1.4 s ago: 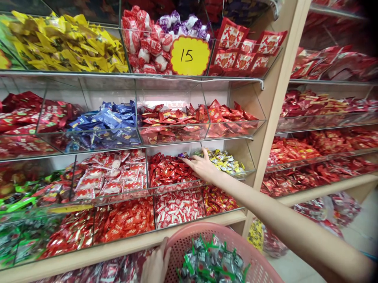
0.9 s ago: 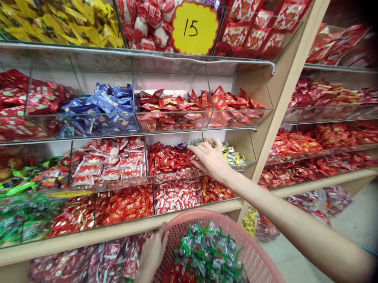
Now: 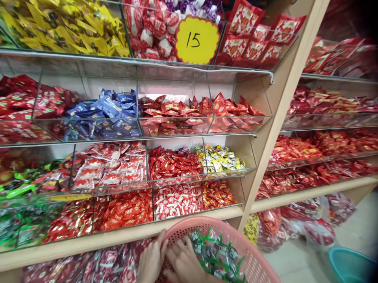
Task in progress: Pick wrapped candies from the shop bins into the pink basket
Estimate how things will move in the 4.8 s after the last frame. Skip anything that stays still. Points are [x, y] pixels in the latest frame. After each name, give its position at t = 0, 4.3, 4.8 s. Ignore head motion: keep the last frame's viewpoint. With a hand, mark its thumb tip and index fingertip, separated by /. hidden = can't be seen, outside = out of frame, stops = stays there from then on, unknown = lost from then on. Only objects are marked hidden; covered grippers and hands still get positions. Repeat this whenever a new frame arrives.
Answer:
right hand: [164, 273]/[166, 256] [152, 179]/[147, 154] [171, 159]/[167, 152]

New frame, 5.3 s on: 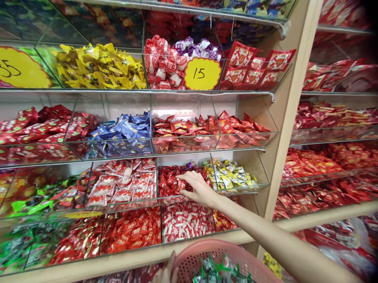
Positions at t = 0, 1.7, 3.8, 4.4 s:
pink plastic basket: [219, 266] outside hidden [211, 279]
red wrapped candy: [181, 185] [206, 275] hidden hidden
left hand: [172, 268]/[173, 252] outside unknown
right hand: [181, 192]/[176, 179] [207, 282]/[204, 262] [183, 189]/[183, 179] [194, 185]/[195, 182]

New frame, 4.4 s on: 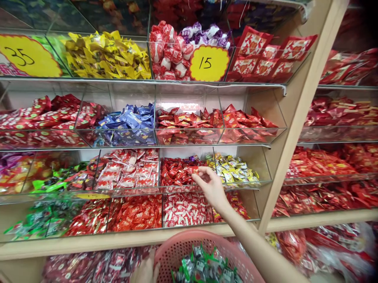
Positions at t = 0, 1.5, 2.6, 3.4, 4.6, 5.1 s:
pink plastic basket: [206, 262] [211, 264] [207, 262] [213, 276] [207, 260] hidden
right hand: [194, 177]/[195, 173] [171, 259]/[167, 241] [189, 180]/[190, 186] outside/[177, 280] [197, 176]/[194, 171] [196, 173]/[191, 169]

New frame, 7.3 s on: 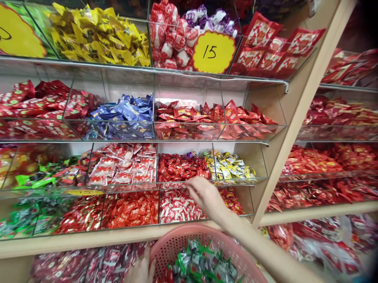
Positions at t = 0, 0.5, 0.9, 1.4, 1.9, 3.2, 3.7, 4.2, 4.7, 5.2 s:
pink plastic basket: [204, 258] [204, 262] [204, 267] [204, 272] outside [202, 251] [204, 259] [207, 268] [210, 278] [208, 272]
red wrapped candy: hidden hidden [201, 172] [189, 240] hidden hidden hidden hidden hidden hidden
red wrapped candy: hidden hidden hidden hidden hidden hidden hidden [198, 174] [178, 267] hidden
right hand: [190, 188]/[184, 186] [201, 173]/[200, 175] [199, 166]/[203, 168] [185, 233]/[185, 228] outside/[175, 280] [202, 172]/[199, 173] [200, 169]/[197, 170] [196, 179]/[194, 175] [177, 279]/[176, 266] outside

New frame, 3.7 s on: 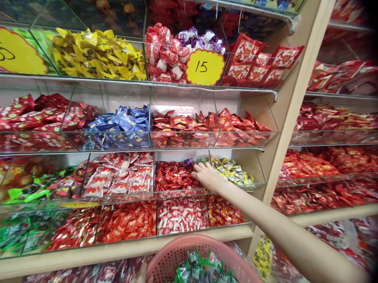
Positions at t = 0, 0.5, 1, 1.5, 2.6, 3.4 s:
pink plastic basket: [205, 274] outside outside outside [205, 272] [207, 278]
red wrapped candy: hidden [195, 182] outside hidden hidden hidden
red wrapped candy: hidden hidden hidden hidden [184, 181] [194, 179]
right hand: [198, 176]/[195, 178] [193, 188]/[191, 183] outside outside [181, 187]/[181, 185] [195, 174]/[193, 176]

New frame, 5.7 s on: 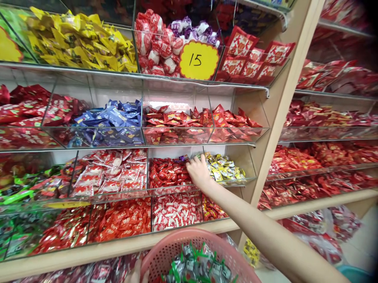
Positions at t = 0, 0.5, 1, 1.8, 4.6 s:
red wrapped candy: hidden hidden [197, 172] outside hidden
right hand: [191, 168]/[189, 168] [192, 165]/[190, 166] [197, 176]/[193, 167] outside/[156, 276] [162, 182]/[159, 169]

